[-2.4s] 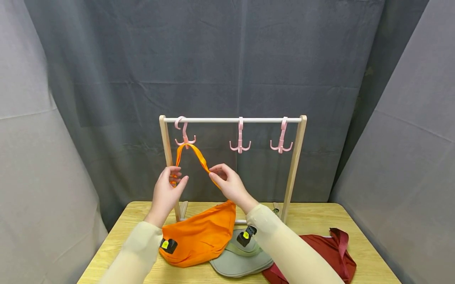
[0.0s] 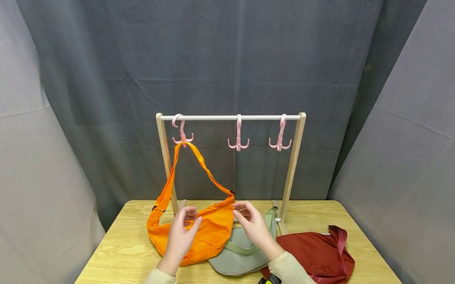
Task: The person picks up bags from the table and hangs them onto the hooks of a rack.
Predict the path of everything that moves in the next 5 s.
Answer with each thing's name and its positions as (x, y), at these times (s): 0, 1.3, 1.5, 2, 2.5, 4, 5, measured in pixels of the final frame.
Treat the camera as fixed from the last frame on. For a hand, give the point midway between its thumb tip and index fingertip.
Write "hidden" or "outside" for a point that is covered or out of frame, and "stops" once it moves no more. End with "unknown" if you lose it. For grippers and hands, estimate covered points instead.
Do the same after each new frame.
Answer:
left hand: (207, 211) (219, 230) (221, 233) (223, 236) (224, 240) (231, 251) (239, 259)
right hand: (239, 207) (239, 227) (240, 231) (243, 239) (245, 245) (247, 255) (245, 257)

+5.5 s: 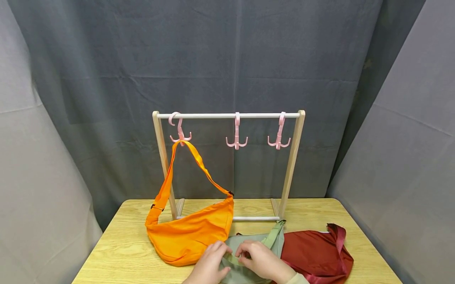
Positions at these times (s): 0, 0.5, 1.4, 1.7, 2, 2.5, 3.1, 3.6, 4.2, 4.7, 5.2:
sage green shoulder bag: (247, 259) (247, 262) (247, 267) (246, 268) (245, 269) (245, 270) (245, 270) stops
left hand: (239, 259) (239, 260) (239, 258) (238, 258) (238, 257) (238, 257) (237, 254) (237, 251) stops
right hand: (243, 255) (242, 255) (243, 255) (245, 259) (251, 259) (254, 256) (255, 252) (252, 251) stops

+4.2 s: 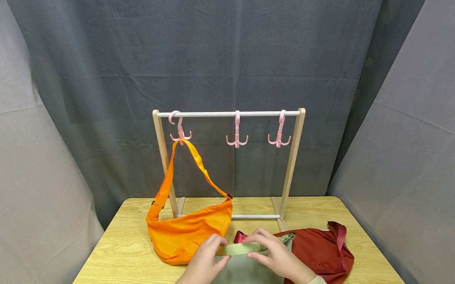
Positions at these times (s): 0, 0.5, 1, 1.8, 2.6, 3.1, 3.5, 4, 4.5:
left hand: (236, 248) (236, 247) (237, 247) (237, 247) (237, 245) (237, 242) (238, 239) (236, 237) (235, 235)
right hand: (251, 247) (252, 248) (251, 247) (252, 247) (254, 244) (255, 240) (255, 239) (256, 236) (254, 234)

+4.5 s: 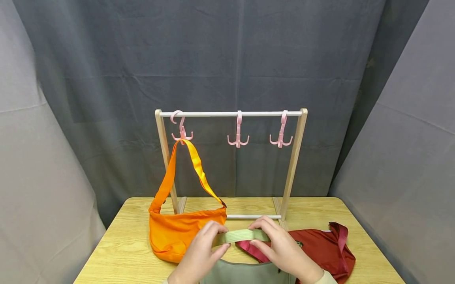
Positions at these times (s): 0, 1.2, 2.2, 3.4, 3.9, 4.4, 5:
left hand: (236, 235) (234, 226) (234, 220) (234, 214) (236, 210) (237, 206) (238, 201)
right hand: (255, 234) (253, 223) (253, 216) (254, 209) (255, 206) (255, 200) (256, 195)

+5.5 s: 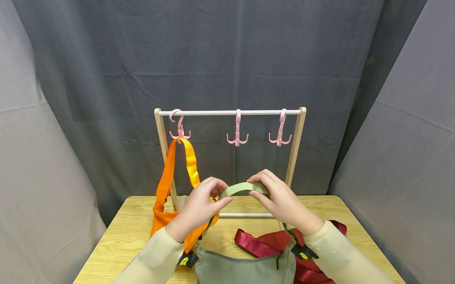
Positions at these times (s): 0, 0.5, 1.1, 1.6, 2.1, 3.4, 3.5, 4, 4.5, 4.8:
sage green shoulder bag: (246, 270) (246, 267) (242, 263) (240, 259) (236, 252) (235, 238) (235, 238) (235, 237) stops
left hand: (237, 195) (237, 190) (237, 183) (234, 176) (233, 172) (233, 161) (233, 160) (233, 158) (233, 155) (234, 154)
right hand: (255, 189) (254, 184) (254, 175) (252, 171) (251, 166) (251, 155) (251, 154) (250, 152) stops

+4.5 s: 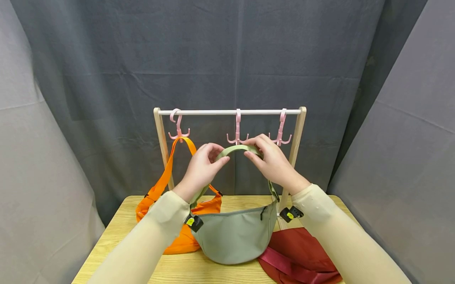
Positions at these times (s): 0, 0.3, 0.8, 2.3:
left hand: (233, 155) (234, 154) (233, 149) (232, 144)

